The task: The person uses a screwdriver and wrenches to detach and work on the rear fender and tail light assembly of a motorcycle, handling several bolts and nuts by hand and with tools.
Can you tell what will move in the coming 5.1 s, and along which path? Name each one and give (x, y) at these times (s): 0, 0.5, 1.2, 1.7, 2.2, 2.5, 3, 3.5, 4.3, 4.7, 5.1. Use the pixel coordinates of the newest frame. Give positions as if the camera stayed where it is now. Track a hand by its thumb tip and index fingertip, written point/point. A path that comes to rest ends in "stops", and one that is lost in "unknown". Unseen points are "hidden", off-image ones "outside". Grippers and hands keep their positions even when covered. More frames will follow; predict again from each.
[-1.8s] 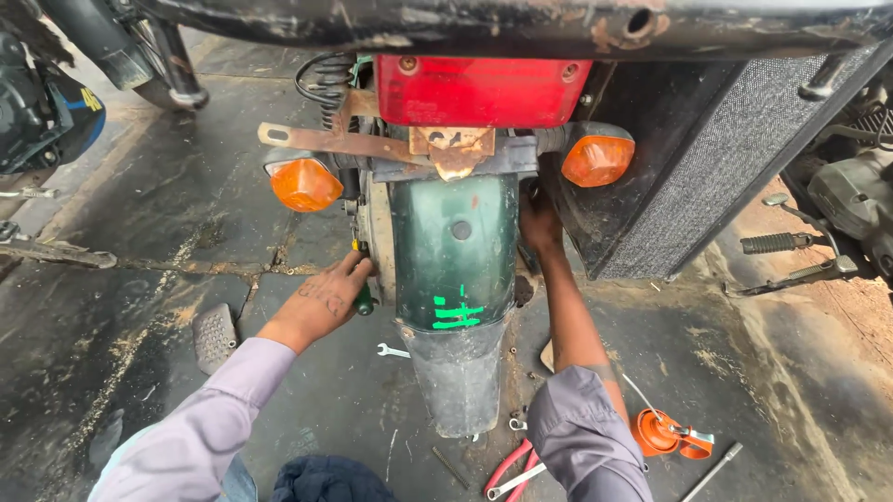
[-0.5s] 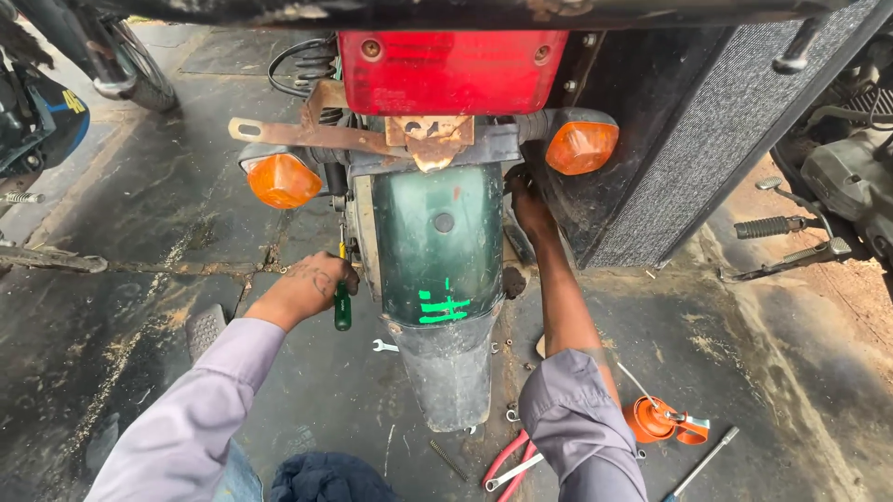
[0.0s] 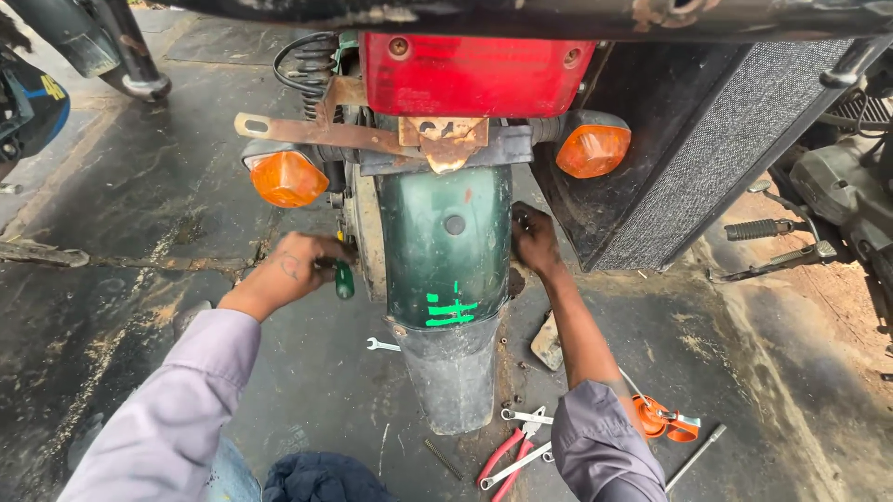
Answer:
green-handled screwdriver with yellow shaft: (342, 265) (314, 173) (339, 240) (332, 205) (334, 267) (324, 253) (326, 242) (334, 234) (325, 232) stops
steel open-end wrench: (522, 220) (511, 222) (514, 221) (516, 212) (508, 190) (483, 171) (486, 179) (509, 193) (492, 222) (494, 181) (488, 167)
left hand: (329, 276)/(349, 257) (335, 186)/(315, 181) (338, 243)/(349, 219) (349, 219)/(337, 202) (327, 262)/(338, 233) (338, 244)/(327, 227) (340, 241)/(326, 228) (349, 240)/(327, 228) (342, 236)/(324, 231) stops
right hand: (512, 220)/(506, 216) (508, 225)/(499, 215) (505, 223)/(501, 216) (513, 219)/(500, 211) (525, 183)/(514, 186) (497, 146)/(493, 149) (490, 171)/(487, 166) (527, 191)/(520, 186) (497, 228)/(496, 213) (517, 170)/(515, 161) (507, 148)/(506, 139)

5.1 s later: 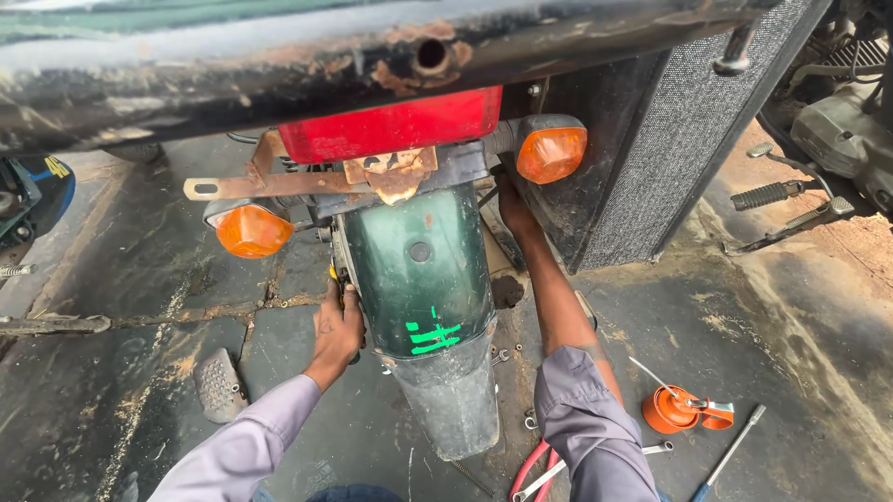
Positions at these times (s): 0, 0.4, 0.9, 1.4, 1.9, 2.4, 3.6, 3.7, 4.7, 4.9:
steel open-end wrench: (487, 198) (510, 251) (519, 221) (491, 199) (492, 193) (489, 194) (488, 194) (491, 192) hidden hidden
left hand: (350, 286)/(332, 280) (354, 292)/(334, 286) (355, 291)/(334, 284) (350, 293)/(330, 284) (349, 290)/(327, 281) (349, 291)/(330, 282) (355, 293)/(331, 282) (355, 294)/(331, 282) (370, 301)/(350, 285) (370, 299)/(349, 282)
right hand: (503, 177)/(501, 169) (502, 250)/(501, 228) (537, 223)/(534, 220) (508, 182)/(504, 186) (509, 174)/(505, 166) (494, 172)/(492, 172) (501, 171)/(505, 168) (499, 171)/(506, 169) (523, 185)/(522, 184) (520, 182)/(523, 180)

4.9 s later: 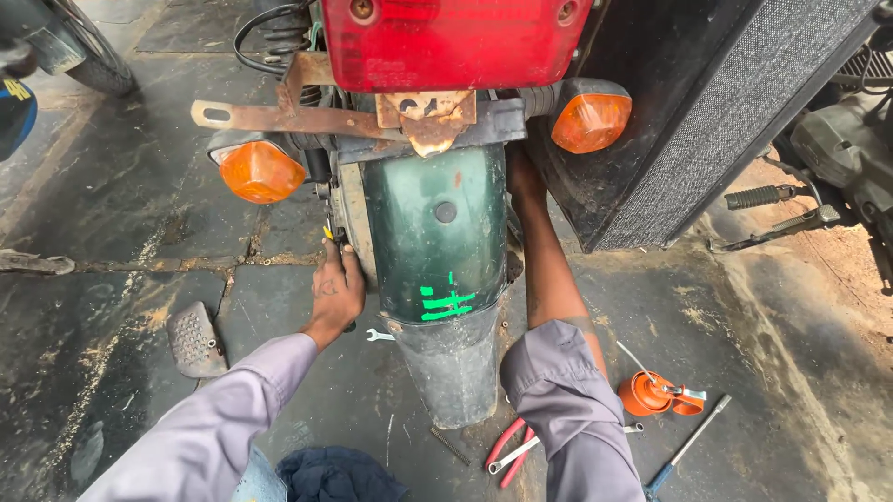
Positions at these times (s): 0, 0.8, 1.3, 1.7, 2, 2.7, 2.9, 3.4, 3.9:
green-handled screwdriver with yellow shaft: (329, 237) (326, 243) (346, 278) (330, 240) (352, 280) (352, 274) (351, 278) (338, 267) hidden
steel open-end wrench: hidden (496, 162) (502, 169) (504, 166) (503, 159) (509, 176) (507, 161) hidden hidden
left hand: (353, 261)/(331, 242) (344, 271)/(321, 238) (348, 262)/(345, 244) (346, 255)/(322, 227) (357, 274)/(331, 236) (363, 287)/(332, 236) (362, 290)/(333, 239) (329, 254)/(330, 244) (318, 145)/(315, 150)
right hand: (514, 143)/(518, 140) (511, 146)/(513, 148) (513, 158)/(507, 160) (518, 157)/(508, 164) (513, 143)/(505, 151) (511, 180)/(500, 176) (503, 166)/(496, 162) (494, 217)/(492, 205) (501, 235)/(498, 223)

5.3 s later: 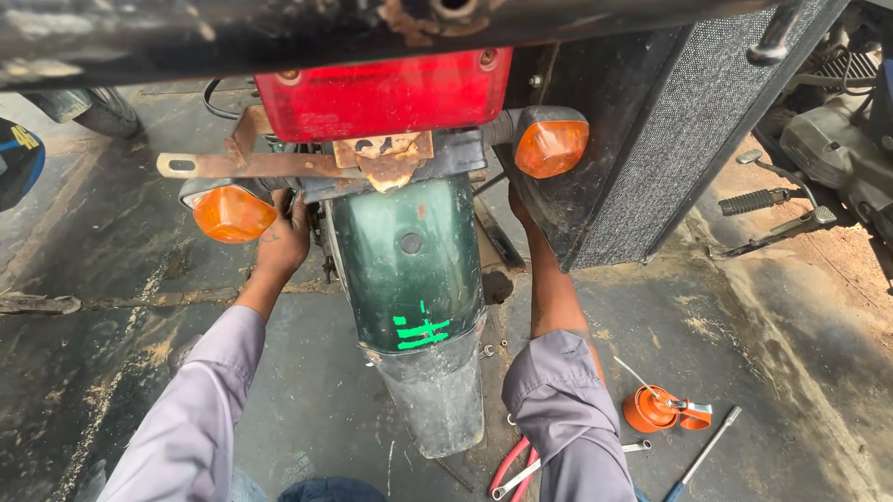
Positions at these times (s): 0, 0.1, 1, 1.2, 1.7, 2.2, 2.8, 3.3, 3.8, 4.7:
steel open-end wrench: (490, 184) (491, 186) (479, 190) (480, 200) (503, 220) (487, 193) (486, 194) (522, 232) (517, 375) (486, 390)
left hand: (302, 201)/(291, 190) (302, 200)/(292, 191) (300, 200)/(293, 201) (301, 202)/(295, 205) (314, 196)/(297, 188) (303, 198)/(290, 190) (302, 202)/(293, 196) (307, 200)/(296, 194) (316, 201)/(293, 186) (308, 216)/(305, 216)
right hand: (513, 168)/(515, 158) (513, 168)/(516, 156) (490, 171)/(490, 164) (491, 193)/(488, 190) (522, 217)/(524, 206) (510, 182)/(519, 172) (494, 182)/(492, 170) (566, 258)/(559, 250) (530, 372)/(525, 370) (477, 213)/(474, 212)

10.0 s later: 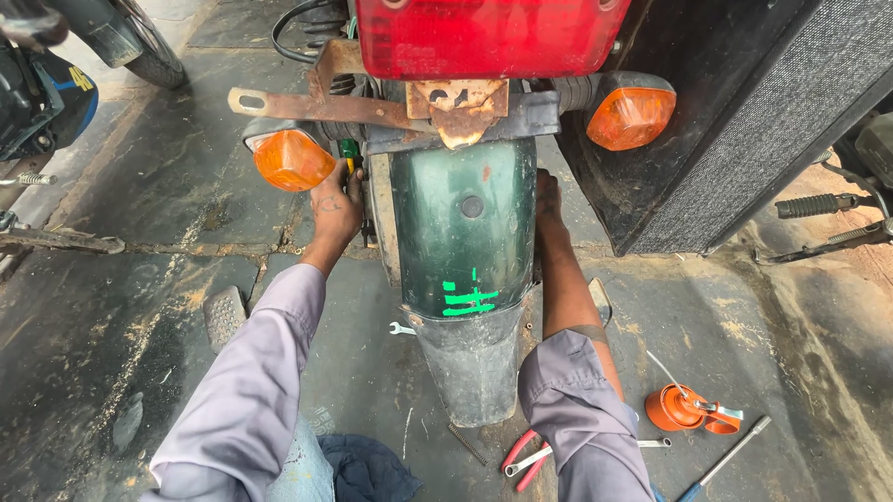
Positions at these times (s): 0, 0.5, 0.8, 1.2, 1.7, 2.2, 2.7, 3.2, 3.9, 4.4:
green-handled screwdriver with yellow shaft: (350, 158) (349, 156) (349, 158) (349, 159) (348, 163) (334, 165) (305, 168) (362, 280) (370, 265) (375, 254)
left hand: (358, 172)/(352, 163) (359, 173)/(353, 165) (359, 173)/(353, 167) (360, 174)/(354, 167) (356, 176)/(351, 171) (349, 180)/(345, 165) (343, 206)/(335, 198) (359, 256)/(364, 242) (352, 263)/(344, 258) (391, 272)/(382, 247)
right hand: (521, 182)/(524, 177) (517, 185)/(530, 172) (517, 189)/(527, 172) (522, 189)/(538, 169) (514, 181)/(523, 173) (559, 244)/(566, 249) (548, 342)/(558, 334) (583, 223)/(596, 223) (509, 235)/(517, 216) (545, 215)/(542, 210)

